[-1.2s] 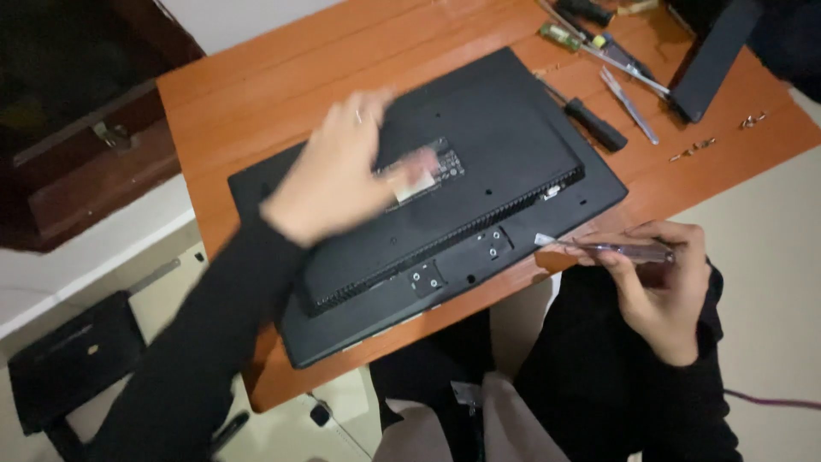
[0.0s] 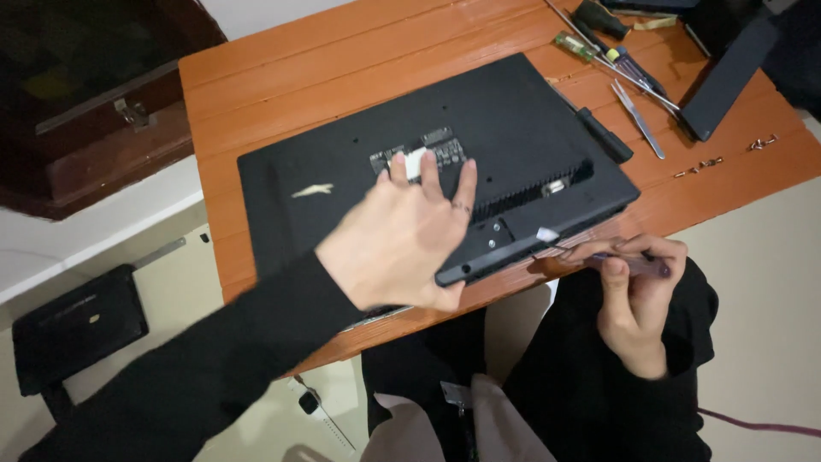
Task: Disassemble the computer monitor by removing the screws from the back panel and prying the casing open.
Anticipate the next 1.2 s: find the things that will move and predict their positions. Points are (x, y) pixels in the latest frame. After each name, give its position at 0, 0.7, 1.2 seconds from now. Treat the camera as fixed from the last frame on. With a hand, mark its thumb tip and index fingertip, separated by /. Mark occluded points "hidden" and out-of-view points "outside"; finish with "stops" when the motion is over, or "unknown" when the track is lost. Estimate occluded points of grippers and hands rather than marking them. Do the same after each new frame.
black monitor back cover: (430, 190) (440, 167) (450, 138)
left hand: (463, 290)/(471, 163) (450, 261)/(443, 126) (454, 216)/(399, 132)

